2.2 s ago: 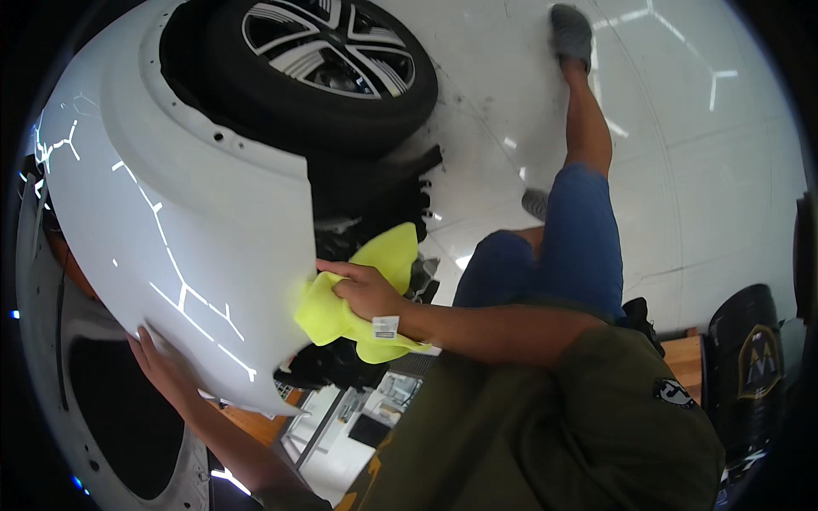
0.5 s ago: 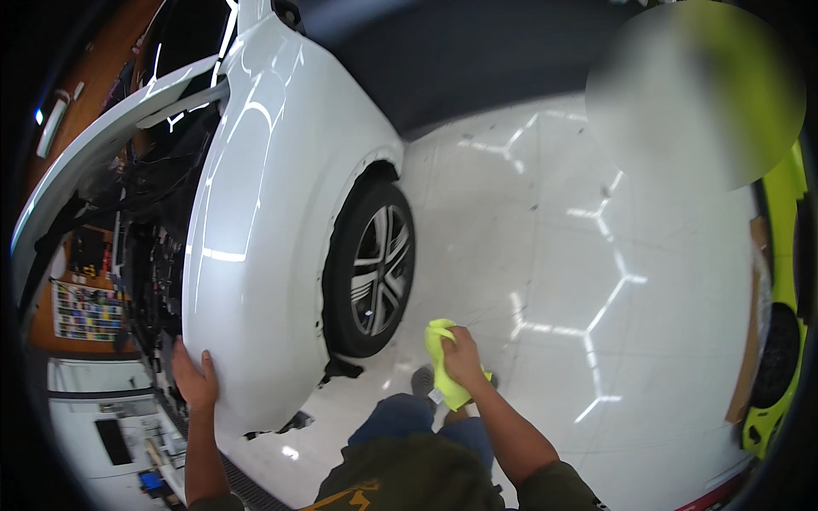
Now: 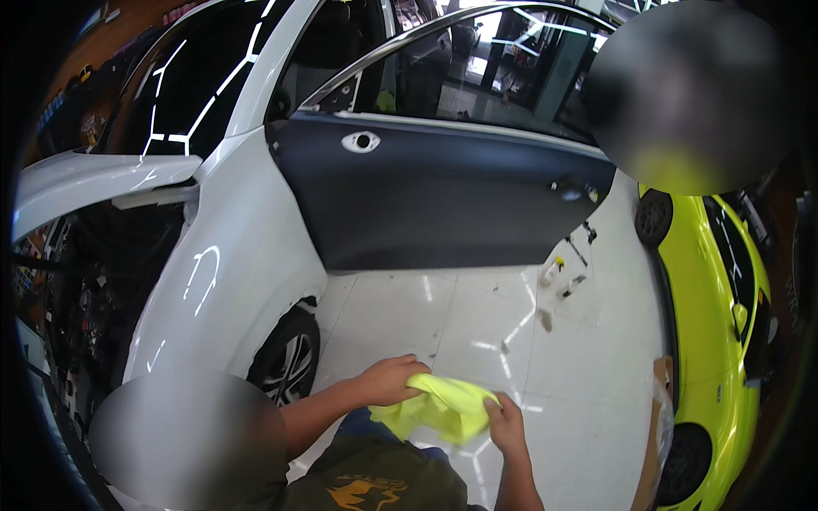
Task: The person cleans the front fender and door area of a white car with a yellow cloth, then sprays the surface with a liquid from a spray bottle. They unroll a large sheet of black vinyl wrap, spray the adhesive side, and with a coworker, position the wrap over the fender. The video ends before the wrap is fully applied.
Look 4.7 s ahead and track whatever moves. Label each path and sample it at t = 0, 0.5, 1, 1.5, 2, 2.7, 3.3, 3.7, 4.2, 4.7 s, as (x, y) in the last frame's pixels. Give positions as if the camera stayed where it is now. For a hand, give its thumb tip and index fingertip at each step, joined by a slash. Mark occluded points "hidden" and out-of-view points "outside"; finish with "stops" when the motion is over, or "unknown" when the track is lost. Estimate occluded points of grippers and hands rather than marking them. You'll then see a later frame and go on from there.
yellow microfiber cloth: (441, 406) (567, 165) (577, 57) stops
black vinyl wrap sheet: hidden hidden hidden hidden hidden hidden hidden hidden (346, 40) (268, 72)
left hand: (417, 389)/(426, 375) (562, 105)/(577, 89) outside unknown
right hand: (483, 403)/(481, 397) (589, 301)/(595, 278) (593, 288)/(593, 282) (610, 268)/(607, 266) (629, 232)/(627, 231) (605, 217)/(602, 217) (558, 170)/(553, 170) (505, 132)/(501, 132) (398, 55)/(397, 46) (401, 63)/(405, 55)

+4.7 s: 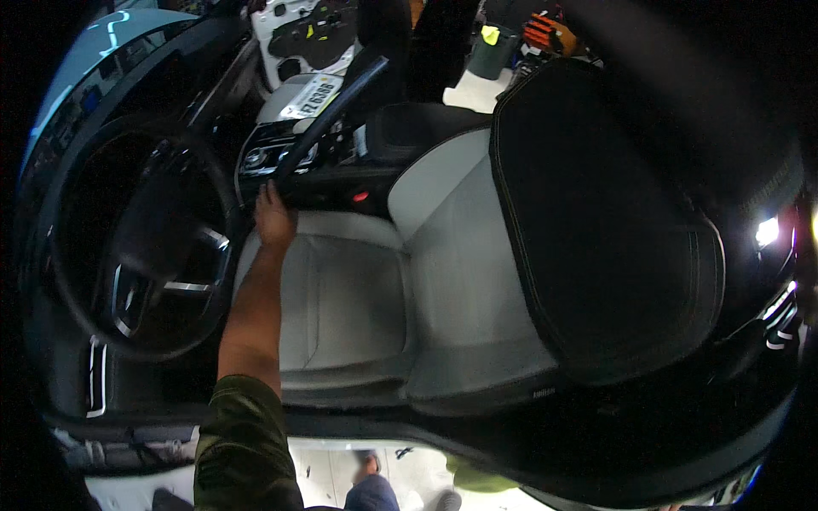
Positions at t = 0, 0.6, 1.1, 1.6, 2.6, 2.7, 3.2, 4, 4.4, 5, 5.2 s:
dark gray front car door: (141, 492) (141, 492) (141, 492) (141, 492) hidden hidden hidden outside (318, 424) (288, 389) (283, 400)
black vinyl wrap sheet: (326, 121) (403, 206) hidden hidden hidden hidden hidden hidden hidden hidden hidden
left hand: (292, 211)/(270, 182) (298, 251)/(295, 213) unknown
right hand: (629, 500)/(661, 488) (647, 495)/(676, 463) outside unknown

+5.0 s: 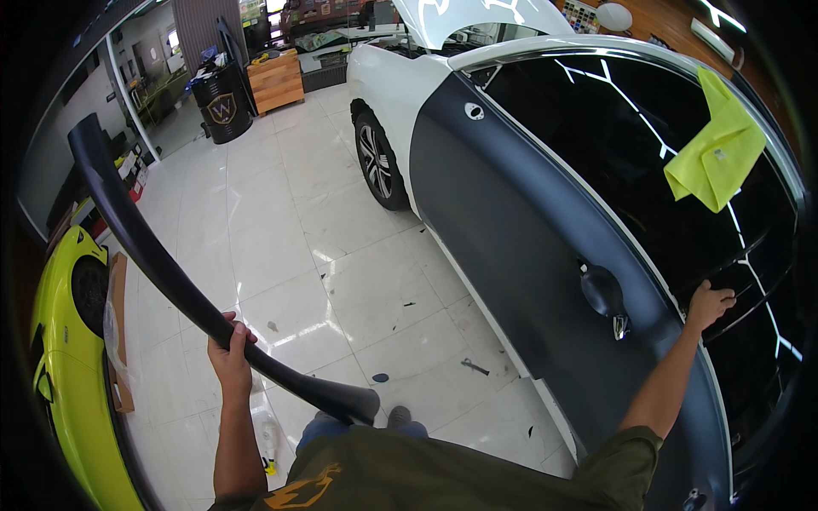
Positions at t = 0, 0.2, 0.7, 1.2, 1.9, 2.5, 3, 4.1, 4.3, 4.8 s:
black vinyl wrap sheet: (204, 319) (198, 303) (165, 248) (166, 158) (240, 81) (262, 62) (281, 82) (261, 113) (273, 107) (261, 170)
left hand: (240, 324)/(236, 314) (240, 316)/(237, 305) (182, 240)/(195, 230) (175, 150)/(185, 142) (238, 87)/(241, 81) (244, 81)/(259, 73) (252, 88)/(268, 75) (239, 137)/(253, 136) (255, 137)/(269, 133) (252, 159)/(269, 155)
right hand: (712, 281)/(736, 293) (706, 280)/(727, 284) (292, 347)/(293, 316) (217, 224)/(224, 203) (248, 122)/(257, 114) (250, 110)/(262, 104) (257, 103)/(270, 99) (244, 110)/(258, 115) (244, 126)/(255, 124) (211, 368)/(214, 378)

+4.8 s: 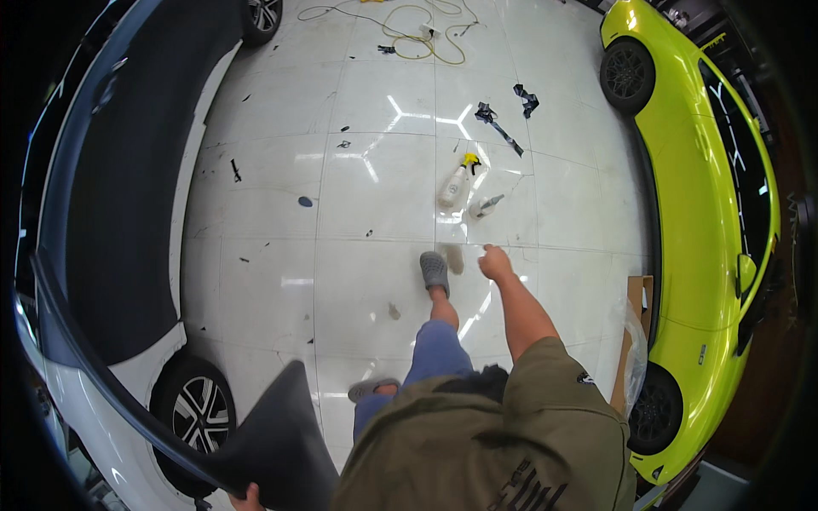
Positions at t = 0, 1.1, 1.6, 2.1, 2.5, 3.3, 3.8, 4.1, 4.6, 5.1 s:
black vinyl wrap sheet: (256, 460) (369, 483) outside outside outside outside outside outside outside outside
spray bottle with gray trigger: (486, 206) (367, 144) (230, 471) (120, 429) (116, 411) (154, 481) outside outside outside outside
left hand: (256, 482)/(237, 471) (377, 492)/(367, 493) outside outside outside outside outside outside outside outside
right hand: (477, 260)/(481, 250) (356, 132)/(355, 97) (159, 458)/(134, 447) (77, 425)/(67, 416) (71, 409)/(62, 400) (120, 475)/(109, 466) outside outside outside outside

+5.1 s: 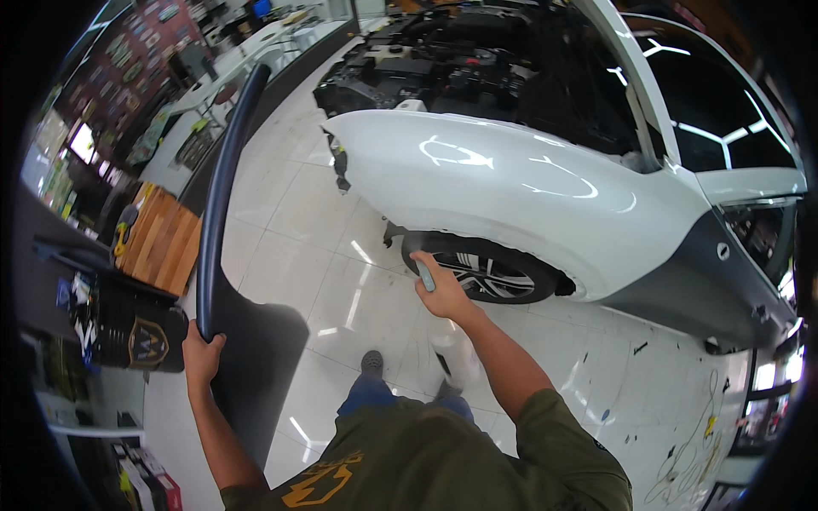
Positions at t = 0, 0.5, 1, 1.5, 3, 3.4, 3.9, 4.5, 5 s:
black vinyl wrap sheet: (243, 339) (263, 378) (253, 355) (302, 388) (373, 445) (332, 448) (257, 478) (217, 499) outside
spray bottle with gray trigger: (446, 342) (412, 337) (481, 376) (556, 383) (573, 367) (555, 343) hidden hidden hidden
left hand: (220, 340)/(208, 335) (236, 379)/(226, 374) (232, 358)/(229, 345) (282, 391)/(270, 375) (339, 465)/(308, 435) (344, 464)/(315, 449) (275, 491)/(262, 483) (232, 501)/(232, 508) outside
right hand: (421, 292)/(417, 263) (386, 280)/(386, 250) (488, 305)/(496, 280) (556, 326)/(565, 302) (576, 340)/(582, 322) (544, 304)/(543, 286) (344, 335)/(331, 322) (253, 364)/(239, 365) (204, 402)/(189, 398)

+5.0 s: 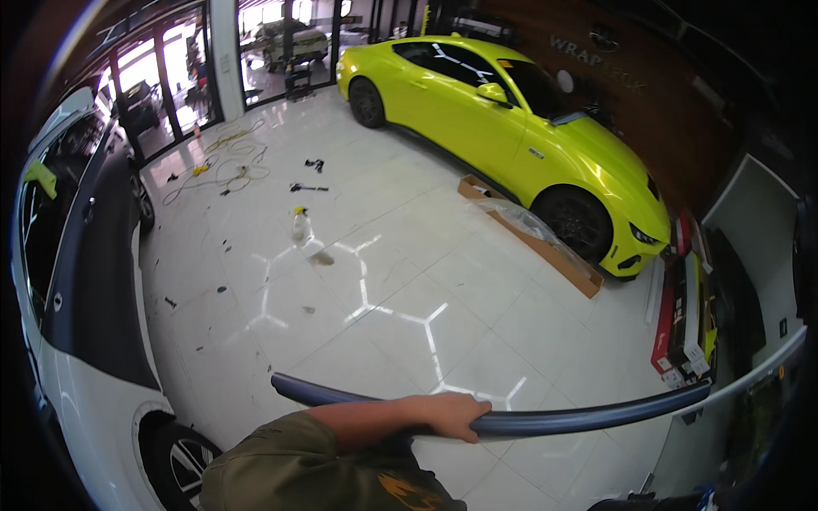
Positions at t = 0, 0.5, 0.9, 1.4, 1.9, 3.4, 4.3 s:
black vinyl wrap sheet: (498, 423) (451, 395) (378, 427) (316, 412) (354, 393) (248, 497) (126, 278)
spray bottle with gray trigger: hidden (530, 468) (521, 413) (425, 381) (413, 373) hidden hidden
left hand: (477, 438)/(479, 415) (442, 425)/(425, 407) (390, 448)/(370, 438) (374, 478)/(354, 470) (418, 453)/(412, 460) outside (109, 320)/(101, 328)
right hand: outside (539, 452)/(555, 437) (521, 404)/(521, 394) (440, 387)/(443, 384) (416, 378)/(421, 377) (234, 444)/(217, 475) (178, 201)/(169, 193)

